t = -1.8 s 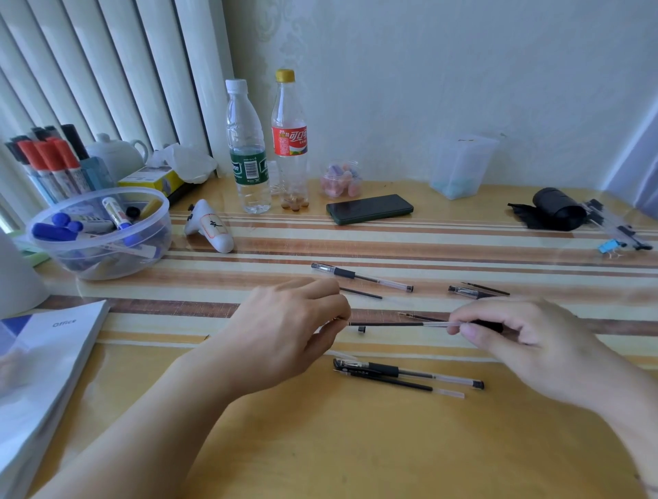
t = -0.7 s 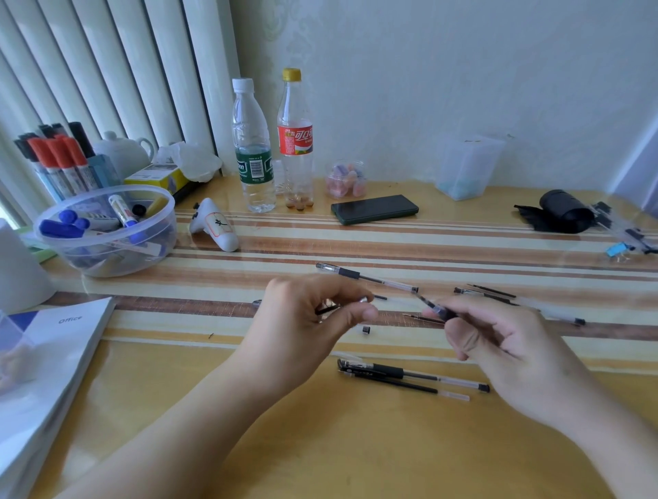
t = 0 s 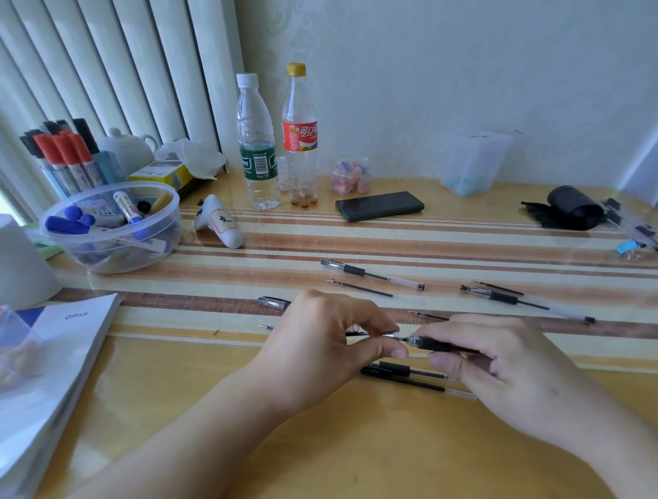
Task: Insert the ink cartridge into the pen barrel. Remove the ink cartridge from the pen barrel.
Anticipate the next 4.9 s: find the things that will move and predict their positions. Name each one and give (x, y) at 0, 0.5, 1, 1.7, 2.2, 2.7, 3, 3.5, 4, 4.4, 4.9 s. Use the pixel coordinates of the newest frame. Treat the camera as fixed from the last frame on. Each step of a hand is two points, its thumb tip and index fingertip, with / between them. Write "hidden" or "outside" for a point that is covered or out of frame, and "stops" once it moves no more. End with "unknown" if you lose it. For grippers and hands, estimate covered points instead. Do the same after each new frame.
clear pen barrel with black grip: (450, 347) (422, 353) (440, 350) (426, 347) (459, 322) (451, 330) (446, 345) (479, 321) (479, 323) (464, 346) (474, 348)
clear pen cap with black clip: (356, 333) (364, 346) (360, 338) (364, 319) (367, 306) (373, 321) (392, 332) (431, 311) (433, 314) (425, 339) (426, 340)
silver cone pen tip: (396, 336) (393, 348) (387, 341) (391, 335) (398, 305) (390, 322) hidden hidden hidden hidden hidden
left hand: (413, 348)/(400, 335) (411, 354)/(395, 345) (397, 349)/(383, 339) (383, 328)/(377, 341) (366, 307)/(377, 292) (388, 326)/(390, 316) (394, 336)/(400, 327) (385, 318)/(374, 285) (376, 315)/(367, 286) (342, 302)/(349, 286) (302, 285)/(316, 269)
right hand: (428, 356)/(401, 348) (421, 349)/(430, 365) (421, 358)/(441, 368) (427, 340)/(443, 378) (449, 332)/(439, 319) (432, 335)/(429, 326) (430, 352)/(424, 332) (476, 320)/(466, 314) (469, 330)/(466, 328) (461, 344)/(460, 343) (494, 394)/(459, 325)

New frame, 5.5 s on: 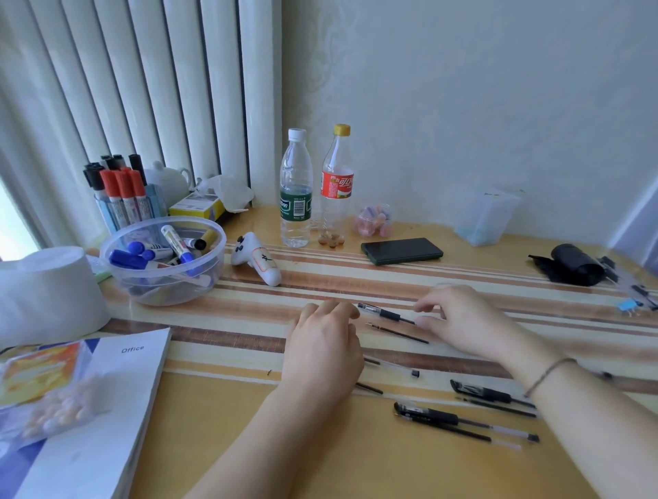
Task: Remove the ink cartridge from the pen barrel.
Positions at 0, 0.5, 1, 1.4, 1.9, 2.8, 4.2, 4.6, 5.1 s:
clear pen barrel with black grip: (409, 321) (422, 342) (438, 372) (452, 364) (465, 365) (508, 342) (448, 334) (442, 342) (445, 342)
thin black ink cartridge: hidden hidden hidden hidden hidden (389, 319) (405, 329) stops
clear pen cap with black clip: (369, 308) hidden hidden hidden (385, 353) (322, 313) (316, 306) hidden hidden
left hand: (347, 322)/(357, 307) (414, 344)/(406, 333) (438, 376)/(420, 364) (429, 350)/(415, 370) (420, 340)/(387, 371) (350, 310)/(351, 330) (343, 298)/(346, 304) (372, 325)/(371, 322) (379, 329)/(377, 326)
right hand: (411, 317)/(409, 310) (429, 350)/(426, 352) (444, 373)/(432, 372) (458, 363)/(446, 369) (454, 371)/(448, 357) (479, 358)/(498, 358) (424, 341)/(431, 342) (433, 340)/(431, 335) (460, 334)/(439, 331)

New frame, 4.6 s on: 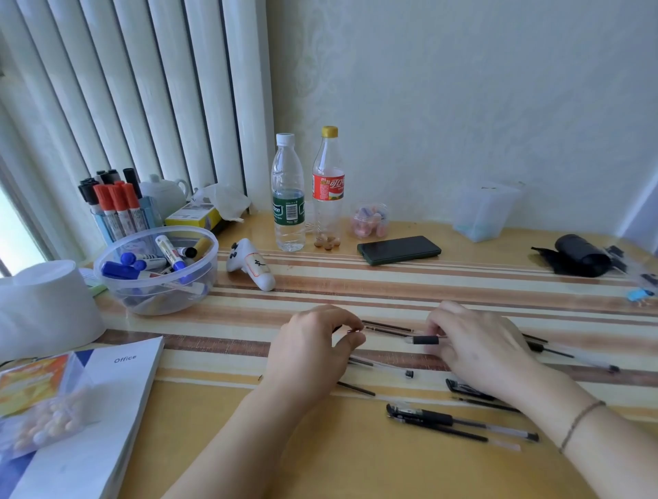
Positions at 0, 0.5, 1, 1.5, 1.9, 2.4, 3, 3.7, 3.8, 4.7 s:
clear pen barrel with black grip: (437, 341) (438, 340) (470, 345) (501, 349) (497, 360) (499, 364) (475, 365) (470, 368) (471, 368) (465, 377)
thin black ink cartridge: (396, 335) (395, 338) (407, 341) (412, 338) (410, 344) (415, 352) (438, 345) (425, 344) (425, 343) hidden
clear pen cap with black clip: hidden hidden hidden hidden hidden hidden hidden (362, 338) (363, 337) (374, 352)
silver cone pen tip: hidden hidden hidden hidden hidden hidden hidden (406, 339) (405, 338) (412, 360)
left hand: (362, 325)/(360, 322) (368, 329)/(367, 326) (357, 328)/(361, 337) (357, 326)/(362, 337) (357, 328)/(361, 339) (363, 341)/(365, 350) (393, 318)/(396, 314) (415, 346)/(410, 339) (413, 344)/(408, 339) (419, 365)/(414, 358)
right hand: (427, 339)/(426, 334) (453, 331)/(432, 329) (463, 340)/(460, 335) (476, 343)/(453, 334) (468, 354)/(450, 351) (466, 357)/(452, 362) (450, 376)/(441, 368) (452, 371)/(427, 354) (454, 369)/(428, 355) (442, 389)/(458, 380)

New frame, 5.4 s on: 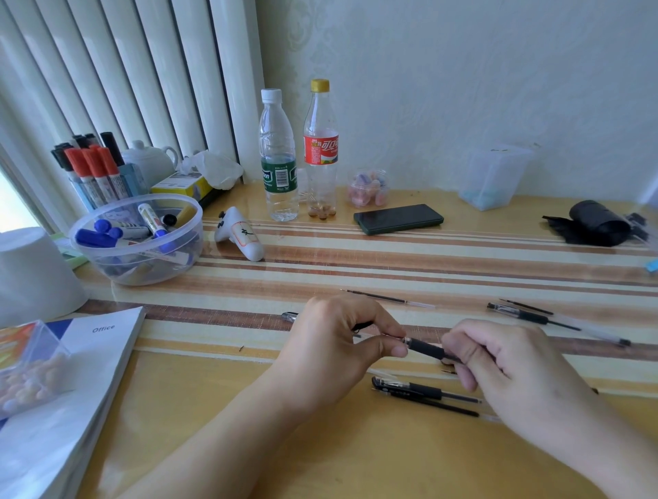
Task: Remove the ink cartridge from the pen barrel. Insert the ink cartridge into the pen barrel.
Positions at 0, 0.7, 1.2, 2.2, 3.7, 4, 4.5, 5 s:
clear pen barrel with black grip: (442, 354) (451, 337) (456, 337) (441, 327) (471, 274) stops
clear pen barrel with black grip: (559, 323) (559, 323) (559, 323) (559, 323) (578, 325) (589, 325) (550, 333) (534, 337)
clear pen cap with black clip: (362, 325) (366, 319) (379, 318) (395, 301) hidden (377, 270) stops
clear pen cap with black clip: (502, 309) (502, 309) hidden hidden (517, 310) hidden hidden hidden
silver cone pen tip: (402, 341) (399, 324) (401, 324) hidden hidden hidden hidden hidden
left hand: (409, 343)/(403, 337) (395, 325)/(396, 319) (388, 320)/(395, 318) (405, 324)/(397, 275) (451, 333)/(452, 324) (539, 351)/(523, 313) (492, 342)/(514, 341) (526, 330)/(488, 346)
right hand: (437, 338)/(459, 380) (443, 341)/(441, 352) (444, 346)/(441, 342) (447, 336)/(429, 326) (548, 325)/(555, 327) (552, 323)/(553, 327) (521, 339)/(530, 367) (529, 342)/(513, 356)

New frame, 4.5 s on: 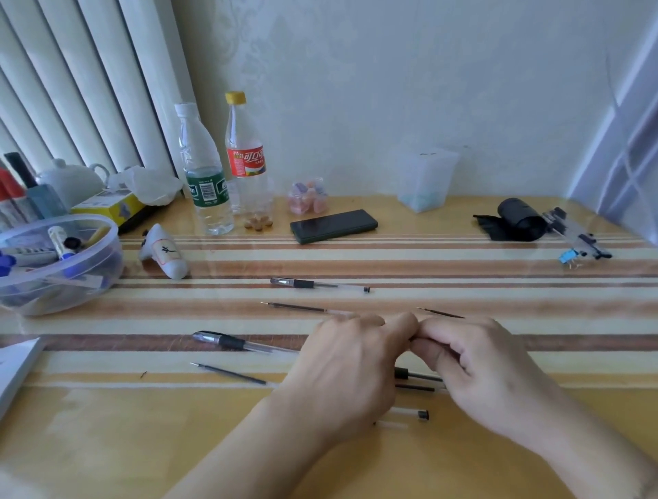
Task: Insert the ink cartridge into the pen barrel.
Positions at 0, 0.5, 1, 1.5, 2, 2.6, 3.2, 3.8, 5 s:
clear pen barrel with black grip: (415, 337) (400, 342) (426, 334) (432, 330) (509, 294) (526, 310) (519, 313) (489, 332) (478, 302)
half-full black ink cartridge: (451, 316) (451, 316) (451, 316) (451, 316) (451, 316) (451, 316) (462, 317) (417, 333) (393, 305)
thin black ink cartridge: hidden hidden hidden hidden (374, 292) (470, 318) (467, 329) stops
clear pen cap with black clip: hidden hidden hidden (341, 338) (299, 305) (321, 321) (332, 330) hidden (326, 324)
left hand: (387, 347)/(395, 346) (404, 335)/(377, 352) (387, 325)/(368, 348) (373, 310)/(359, 345) (318, 287)/(321, 314) (350, 298)/(358, 320) (363, 308)/(366, 327) (383, 328)/(379, 337) (352, 298)/(352, 323)
right hand: (408, 343)/(410, 371) (413, 346)/(403, 360) (424, 333)/(411, 333) (419, 345)/(434, 329) (496, 315)/(494, 300) (484, 318)/(491, 326) (487, 319)/(489, 324) (467, 345)/(449, 344) (476, 303)/(451, 295)

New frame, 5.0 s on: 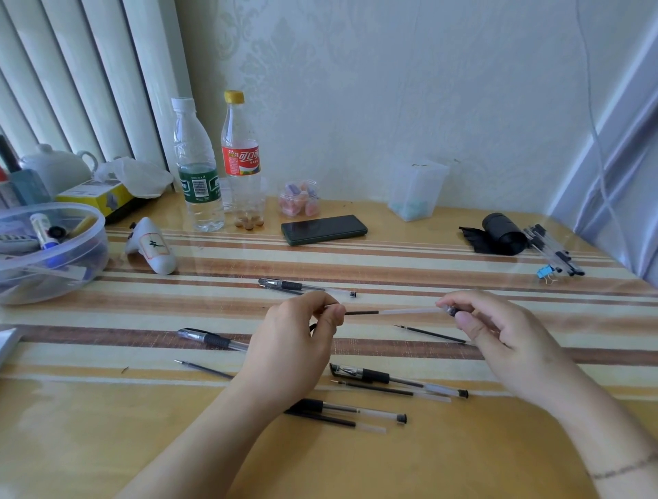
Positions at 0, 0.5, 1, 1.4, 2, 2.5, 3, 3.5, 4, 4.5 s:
clear pen barrel with black grip: (459, 313) (457, 320) (462, 314) (461, 318) (432, 319) (426, 336) (424, 347) (416, 349) (410, 347) (417, 341)
half-full black ink cartridge: (378, 312) (378, 314) (379, 309) (379, 314) (409, 298) (391, 326) hidden hidden hidden hidden
clear pen cap with black clip: (313, 327) (313, 328) (311, 324) (313, 328) (301, 318) hidden hidden hidden hidden hidden
silver cone pen tip: hidden hidden hidden hidden hidden (371, 322) (382, 345) (376, 340) (374, 343) (382, 337)
left hand: (339, 303)/(337, 328) (338, 304)/(337, 327) (335, 300)/(340, 326) (337, 304)/(336, 327) (337, 280)/(349, 272) (382, 326)/(382, 315) (391, 346)/(388, 336) (383, 343)/(381, 331) (383, 344)/(379, 341) (377, 343)/(377, 331)
right hand: (457, 313)/(434, 305) (456, 321)/(432, 309) (459, 318)/(434, 307) (455, 321)/(431, 312) (431, 324)/(412, 319) (414, 341)/(399, 329) (404, 346)/(392, 335) (403, 355)/(402, 353) (405, 352)/(411, 367) (421, 336)/(425, 365)

